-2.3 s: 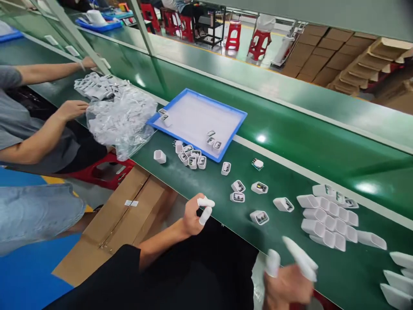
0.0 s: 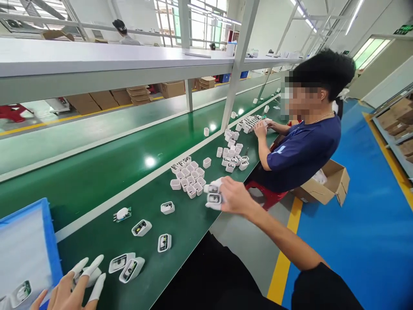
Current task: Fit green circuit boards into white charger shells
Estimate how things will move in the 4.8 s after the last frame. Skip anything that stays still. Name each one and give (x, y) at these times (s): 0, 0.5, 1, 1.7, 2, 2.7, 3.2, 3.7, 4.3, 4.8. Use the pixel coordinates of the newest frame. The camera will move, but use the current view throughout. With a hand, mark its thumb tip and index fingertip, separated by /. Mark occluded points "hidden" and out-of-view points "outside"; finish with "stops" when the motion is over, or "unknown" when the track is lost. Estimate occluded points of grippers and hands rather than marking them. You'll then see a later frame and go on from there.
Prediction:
bunch of white charger shells with boards: (214, 195) (223, 176) (221, 174) (227, 176) stops
white charger shell with board: (165, 243) (165, 243) (165, 243) (164, 239) (169, 244) (165, 242) (165, 245) (140, 257) (130, 263) (130, 263)
white charger shell with board: (168, 208) (168, 208) (168, 208) (168, 208) (168, 208) (167, 214) (161, 225) (136, 244) (124, 254) (124, 254)
white charger shell with board: (141, 228) (141, 228) (141, 228) (141, 228) (141, 228) (141, 228) (141, 228) (122, 252) (101, 263) (101, 263)
white charger shell with board: (121, 263) (121, 263) (121, 263) (121, 263) (121, 263) (121, 263) (127, 261) (118, 268) (105, 275) (105, 275)
white charger shell with board: (132, 270) (132, 270) (132, 270) (132, 270) (132, 270) (132, 270) (136, 270) (121, 284) (111, 286) (111, 286)
green circuit board: (123, 214) (123, 214) (123, 214) (123, 214) (123, 214) (123, 214) (123, 214) (123, 214) (123, 214) (153, 190)
right hand: (207, 204)/(216, 192) (219, 180)/(223, 173) (216, 176)/(221, 170) (183, 184)/(179, 181) (181, 182)/(174, 183) (166, 217)/(159, 209) (158, 259)/(160, 209) (137, 276)/(124, 239) (125, 221)/(121, 209) (145, 191)/(146, 189)

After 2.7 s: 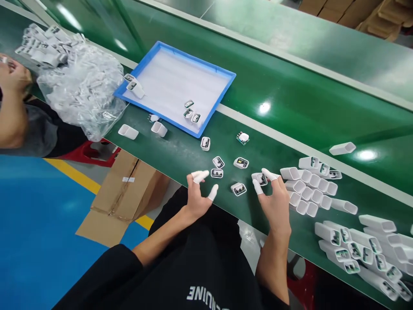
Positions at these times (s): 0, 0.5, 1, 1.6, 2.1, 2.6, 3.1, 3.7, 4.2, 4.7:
white charger shell with board: (239, 189) (237, 190) (225, 174) (221, 169) stops
white charger shell with board: (259, 179) (248, 177) (230, 164) (223, 159) stops
white charger shell with board: (241, 163) (241, 163) (222, 156) (216, 148) (216, 148) hidden hidden hidden hidden hidden
white charger shell with board: (218, 162) (220, 164) (216, 162) (211, 156) stops
white charger shell with board: (217, 173) (217, 174) (210, 171) (208, 165) stops
green circuit board: (243, 138) (243, 138) (243, 138) (243, 138) (282, 155) (355, 133) (286, 110) (294, 107) (282, 113) (302, 108)
white charger shell: (342, 148) (342, 148) (342, 148) (342, 148) (342, 148) (288, 131) (264, 107) (264, 110) (263, 107) (266, 103)
left hand: (216, 186)/(211, 173) (226, 185)/(226, 151) (213, 174)/(206, 150) (196, 166)/(191, 150) (280, 129)/(285, 116) (290, 141)/(289, 128) (271, 128)/(296, 87) (267, 126)/(285, 92) (274, 126)/(266, 101) (274, 123)/(279, 95)
right hand: (259, 182)/(262, 170) (226, 189)/(261, 170) (213, 176)/(230, 153) (241, 144)/(249, 133) (283, 153)/(279, 147) (338, 140)/(379, 121) (273, 125)/(309, 83) (299, 98)/(301, 80) (271, 120)/(282, 94) (278, 116)/(307, 92)

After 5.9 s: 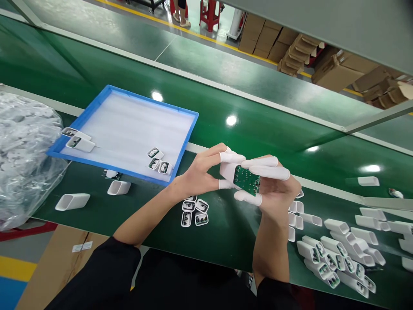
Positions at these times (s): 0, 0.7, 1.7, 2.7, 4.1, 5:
green circuit board: (247, 180) (233, 158) hidden hidden hidden hidden
white charger shell: (228, 172) (229, 164) (242, 162) (237, 161) (239, 204) outside
left hand: (242, 193)/(248, 160) (241, 186)/(240, 142) (241, 186)/(236, 156) (242, 172)/(230, 158) (239, 268)/(233, 210) unknown
right hand: (231, 198)/(253, 171) (229, 187)/(250, 152) (254, 168)/(245, 154) (246, 155)/(236, 158) (251, 250)/(245, 205) unknown

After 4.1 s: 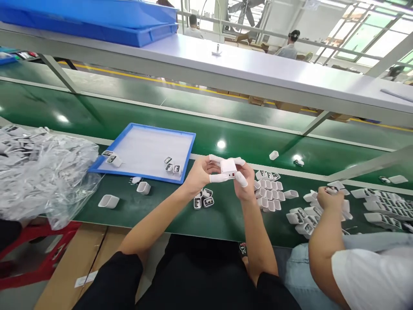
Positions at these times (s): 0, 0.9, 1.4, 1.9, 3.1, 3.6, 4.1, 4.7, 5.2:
white charger shell: (228, 168) (224, 230) (203, 220) (153, 160) (153, 168) (158, 166) stops
three white charger shells with boards: (172, 165) (172, 165) (172, 165) (172, 165) (162, 169) (171, 166) stops
white charger shell: (274, 155) (274, 155) (274, 155) (274, 155) (274, 155) (274, 155) (239, 146) (213, 139) (206, 153)
green circuit board: (298, 162) (298, 162) (298, 162) (298, 162) (298, 162) (298, 162) (298, 162) (235, 150) (228, 155)
green circuit board: hidden hidden hidden hidden (254, 160) (254, 160) (254, 160) (254, 160) (245, 157)
left hand: (230, 181)/(224, 164) outside/(214, 266) (189, 248)/(193, 223) (158, 161)/(152, 161) (149, 166)/(143, 162) unknown
right hand: (233, 172)/(230, 163) outside/(228, 234) (200, 249)/(199, 221) (200, 176)/(200, 169) (166, 165)/(166, 155) unknown

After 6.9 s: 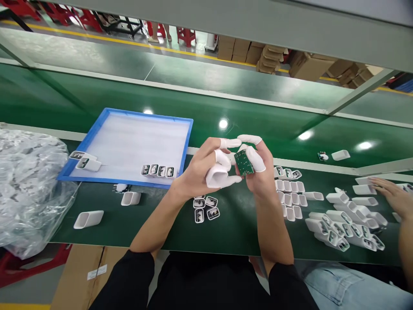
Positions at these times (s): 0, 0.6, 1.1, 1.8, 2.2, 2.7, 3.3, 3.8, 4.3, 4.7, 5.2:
white charger shell: (217, 176) (211, 172) (219, 170) (218, 176) (219, 176) (222, 172) (231, 165) (234, 165) (236, 166) (235, 156) (216, 163)
green circuit board: (244, 162) (232, 164) (250, 160) (234, 186) (232, 186) (225, 173) hidden hidden hidden hidden hidden
left hand: (242, 185)/(225, 171) (246, 191)/(221, 165) (249, 194)/(228, 166) (241, 173)/(226, 171) (242, 174)/(226, 171) (249, 182)/(224, 169) (236, 192)/(238, 159) (246, 186)/(233, 165) (248, 182)/(230, 167) (249, 166)/(234, 157) (221, 176)/(210, 164)
right hand: (245, 147)/(239, 141) (233, 172)/(237, 150) (243, 175)/(255, 149) (222, 203)/(242, 173) (220, 200)/(238, 174) (216, 189)/(229, 157) (226, 182)/(238, 153) (253, 171)/(246, 161) (252, 165)/(242, 162) (248, 150)/(239, 153) (219, 162)/(214, 162)

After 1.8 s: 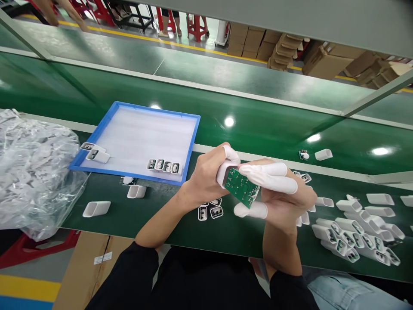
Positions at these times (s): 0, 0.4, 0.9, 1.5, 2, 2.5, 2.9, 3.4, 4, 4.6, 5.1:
white charger shell: (225, 175) (226, 175) (229, 172) (238, 164) (240, 165) (243, 165) (242, 155) (223, 161) (132, 158) (141, 163) (143, 162)
green circuit board: (241, 187) (240, 186) (232, 173) hidden hidden hidden hidden hidden hidden hidden hidden
green circuit board: (304, 154) (304, 154) (304, 154) (304, 154) (304, 154) (304, 154) (304, 154) (304, 154) (304, 154) (304, 154) (216, 146)
left hand: (251, 174)/(234, 171) (251, 175)/(235, 171) (258, 183)/(232, 169) (245, 194)/(248, 158) (255, 188)/(242, 165) (258, 184)/(238, 167) (260, 167)/(242, 156) (229, 175)/(218, 163) (138, 165)/(132, 166) (140, 162)/(134, 158) (218, 144)/(216, 136)
right hand: (230, 204)/(255, 174) (228, 201)/(250, 175) (223, 189)/(241, 156) (233, 182)/(249, 153) (265, 173)/(256, 162) (264, 167)/(252, 162) (260, 150)/(248, 153) (227, 161)/(222, 160) (207, 172)/(200, 161) (232, 167)/(233, 161) (228, 181)/(228, 173)

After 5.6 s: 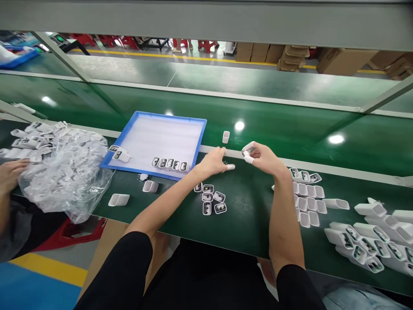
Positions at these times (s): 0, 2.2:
green circuit board: (247, 152) (240, 162)
white charger shell: (226, 137) (217, 151)
left hand: (228, 163)/(225, 154) (235, 170)/(240, 144)
right hand: (244, 158)/(243, 154) (231, 175)/(241, 149)

